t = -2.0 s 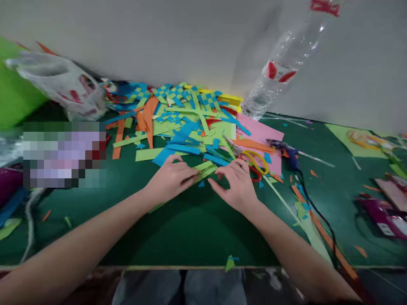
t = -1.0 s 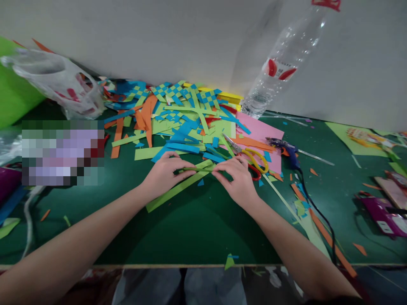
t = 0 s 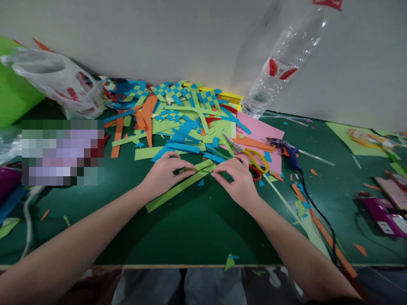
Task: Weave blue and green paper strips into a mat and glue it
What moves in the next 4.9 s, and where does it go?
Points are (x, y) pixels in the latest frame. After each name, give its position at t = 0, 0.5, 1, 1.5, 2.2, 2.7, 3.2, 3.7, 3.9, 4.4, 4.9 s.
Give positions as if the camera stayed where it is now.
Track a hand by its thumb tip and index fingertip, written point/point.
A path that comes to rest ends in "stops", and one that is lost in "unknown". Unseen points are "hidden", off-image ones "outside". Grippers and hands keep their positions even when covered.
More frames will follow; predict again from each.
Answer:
folded green paper strip: (203, 169) (204, 169) (204, 170) (203, 170) (203, 167) (201, 167) (188, 150) (195, 164) (198, 175) (190, 191) (187, 167)
left hand: (194, 172)/(194, 170) (194, 172)/(194, 170) (194, 173)/(194, 170) (195, 171)/(194, 170) (194, 165)/(192, 166) (189, 166)/(189, 167) (166, 153)/(170, 153) (157, 145)/(168, 152) (173, 156)/(178, 161) (187, 173)/(185, 170) (174, 159)/(168, 156)
right hand: (213, 172)/(215, 175) (213, 172)/(215, 175) (213, 172)/(215, 175) (212, 176)/(211, 172) (216, 170)/(214, 169) (215, 169)/(213, 169) (205, 152)/(200, 152) (208, 146)/(200, 145) (203, 151)/(197, 148) (188, 168)/(185, 160) (197, 176)/(198, 170)

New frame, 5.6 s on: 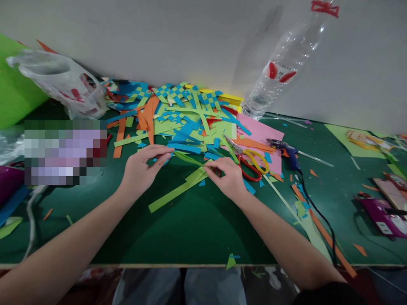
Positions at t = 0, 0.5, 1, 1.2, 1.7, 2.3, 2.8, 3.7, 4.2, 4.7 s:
folded green paper strip: (189, 159) (188, 162) (188, 162) (189, 166) (190, 164) (192, 167) (195, 167) (194, 160) (191, 154) (188, 150)
folded blue paper strip: (214, 157) (214, 157) (214, 157) (214, 157) (218, 159) (220, 156) (249, 148) (223, 168) (221, 167) (216, 156)
left hand: (169, 155)/(173, 152) (170, 158)/(173, 155) (177, 160)/(177, 160) (174, 159)/(176, 158) (171, 159)/(175, 156) (174, 159)/(176, 159) (175, 160)/(177, 161) (176, 158)/(176, 158) (171, 153)/(171, 155) (166, 150)/(167, 153)
right hand: (206, 167)/(204, 170) (205, 167)/(204, 170) (205, 168)/(204, 172) (205, 169)/(206, 164) (217, 163)/(222, 159) (227, 152)/(226, 156) (252, 139)/(246, 141) (225, 154)/(216, 150) (225, 152)/(213, 147) (211, 136)/(200, 132)

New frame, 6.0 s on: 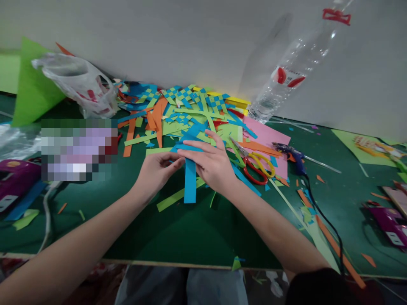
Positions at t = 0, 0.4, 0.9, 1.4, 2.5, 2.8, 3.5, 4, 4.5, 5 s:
folded green paper strip: (183, 158) (195, 153) (199, 147) (195, 158) (206, 173) (206, 170) (204, 170) (201, 168) (202, 169) (208, 175)
folded blue paper strip: (190, 178) (179, 169) (183, 165) (182, 176) (181, 181) (180, 175) (180, 173) (177, 175) (179, 176) (180, 181)
left hand: (188, 160)/(187, 160) (181, 153)/(182, 154) (185, 157)/(182, 152) (188, 159)/(186, 159) (192, 164)/(191, 155) (190, 161)/(191, 165) (189, 162)/(189, 163) (188, 161)/(190, 161) (189, 163)/(192, 163) (192, 165)/(192, 170)
right hand: (191, 156)/(174, 156) (200, 151)/(199, 149) (206, 147)/(207, 145) (200, 159)/(199, 156) (192, 164)/(193, 169) (192, 161)/(197, 164) (192, 157)/(188, 152) (191, 158)/(187, 154) (193, 159)/(187, 156) (192, 162)/(194, 165)

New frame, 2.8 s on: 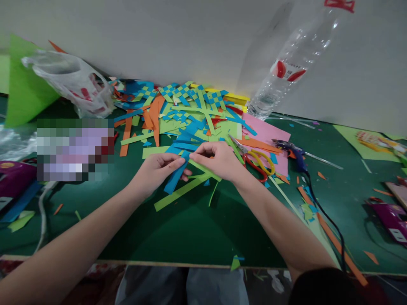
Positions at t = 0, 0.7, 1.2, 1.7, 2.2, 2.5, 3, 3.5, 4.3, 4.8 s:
folded green paper strip: (203, 169) (202, 168) (199, 166) (199, 167) (205, 174) (206, 171) (202, 165) (203, 166) (193, 152) (195, 153)
folded blue paper strip: (176, 174) (177, 172) (174, 174) (176, 174) (176, 179) (178, 177) (171, 175) (175, 173) (166, 168) (167, 168)
folded blue paper strip: (188, 146) (188, 146) (188, 146) (188, 146) (188, 146) (188, 146) (188, 146) (192, 148) (209, 133) (213, 149)
left hand: (186, 159)/(188, 163) (186, 161)/(187, 162) (185, 159)/(188, 160) (185, 161)/(189, 161) (189, 164)/(189, 168) (188, 163)/(187, 168) (181, 158)/(182, 159) (182, 158)/(183, 161) (173, 149)/(170, 154) (176, 151)/(172, 155)
right hand: (188, 159)/(194, 162) (189, 155)/(185, 150) (188, 156)/(184, 152) (189, 157)/(184, 154) (189, 160)/(191, 163) (192, 156)/(193, 160) (223, 138)/(224, 141) (204, 155)/(201, 148) (224, 134)/(218, 127) (217, 133)/(214, 129)

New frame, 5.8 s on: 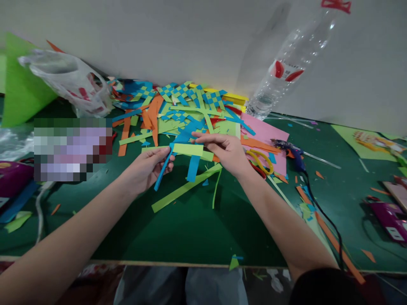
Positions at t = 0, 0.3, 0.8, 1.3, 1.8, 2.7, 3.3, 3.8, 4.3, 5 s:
folded green paper strip: (190, 150) (190, 147) (196, 157) (199, 159) (201, 164) (198, 162) (196, 163) (195, 161) (196, 158) (184, 138)
folded blue paper strip: (163, 169) (162, 168) (171, 169) (171, 171) (177, 168) (174, 171) (173, 174) (173, 174) (169, 167) (163, 159)
folded blue paper strip: (194, 164) (190, 164) (183, 170) (181, 171) (186, 169) (181, 173) (182, 176) (182, 176) (183, 175) (172, 161)
left hand: (171, 149)/(168, 154) (171, 148)/(168, 153) (174, 151)/(174, 155) (176, 152)/(175, 155) (180, 156)/(178, 157) (180, 158)/(171, 161) (185, 163)/(182, 169) (187, 163)/(185, 168) unknown
right hand: (205, 143)/(195, 142) (199, 148)/(191, 140) (194, 162)/(189, 142) (191, 159)/(192, 148) (188, 161)/(193, 157) (190, 150)/(192, 158) (190, 161)/(190, 163) (191, 159)/(192, 162) (194, 157)/(195, 160) (218, 139)/(218, 140)

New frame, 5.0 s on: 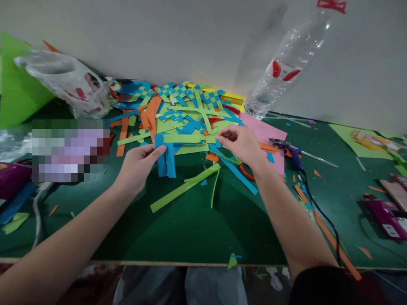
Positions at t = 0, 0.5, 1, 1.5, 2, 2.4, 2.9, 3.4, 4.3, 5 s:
folded green paper strip: (182, 138) (180, 134) (177, 133) (180, 136) (184, 140) (184, 140) (186, 142) (195, 153) (194, 158) (191, 153)
folded blue paper strip: (162, 159) (160, 156) (158, 156) (161, 158) (162, 160) (162, 160) (163, 161) (169, 168) stops
folded blue paper strip: (170, 161) (170, 157) (168, 157) (170, 160) (172, 162) (171, 162) (172, 165) (177, 173) stops
folded blue paper strip: (181, 146) (181, 146) (191, 148) (218, 118) (218, 126) (217, 131) (221, 146) (204, 157) (194, 164) (194, 163)
left hand: (167, 147)/(168, 152) (165, 144)/(164, 149) (161, 142)/(163, 145) (165, 145)/(165, 149) (168, 148)/(169, 150) (169, 148)/(169, 151) (171, 150)/(172, 153) (180, 157)/(180, 163) (180, 158)/(178, 162) (177, 155)/(178, 160)
right hand: (216, 139)/(216, 139) (209, 146)/(206, 147) (203, 153)/(199, 150) (227, 128)/(222, 119) (226, 127)/(223, 118) (219, 130)/(218, 125) (223, 123)/(226, 136) (205, 138)/(209, 145) (191, 149)/(193, 146) (195, 153)/(194, 146)

